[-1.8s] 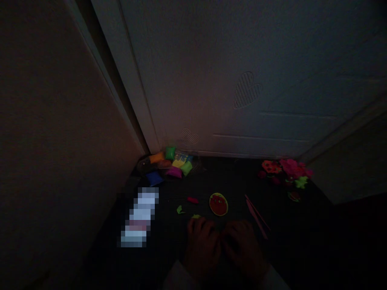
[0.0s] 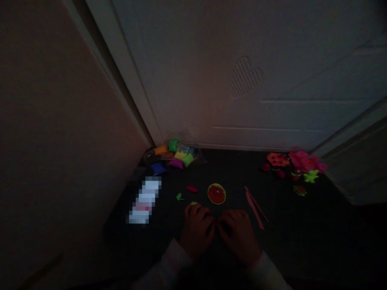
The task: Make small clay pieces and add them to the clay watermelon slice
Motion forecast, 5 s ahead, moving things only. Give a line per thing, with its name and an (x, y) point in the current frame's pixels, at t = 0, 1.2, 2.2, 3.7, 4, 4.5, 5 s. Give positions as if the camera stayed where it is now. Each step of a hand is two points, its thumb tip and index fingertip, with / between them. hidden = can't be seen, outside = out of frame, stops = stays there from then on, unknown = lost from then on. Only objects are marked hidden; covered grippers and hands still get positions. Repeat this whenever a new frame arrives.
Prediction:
left hand: (213, 225)/(216, 224) (204, 216)/(208, 213) (208, 216)/(211, 214) (211, 229)/(219, 221) (213, 227)/(217, 222) stops
right hand: (219, 226)/(218, 224) (220, 241)/(213, 219) (226, 229)/(218, 217) (228, 242)/(220, 225) (227, 234)/(224, 225) (221, 225)/(219, 222) (218, 224)/(217, 219)

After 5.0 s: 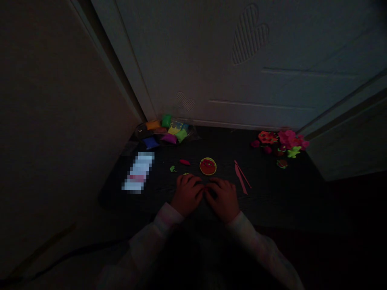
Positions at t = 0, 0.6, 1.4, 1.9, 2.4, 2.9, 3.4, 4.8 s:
right hand: (207, 191)/(206, 187) (207, 192)/(206, 188) (208, 191)/(207, 188) (212, 191)/(210, 187) (211, 191)/(209, 187) (216, 194)/(211, 188) (214, 200)/(207, 189) (214, 200)/(207, 189)

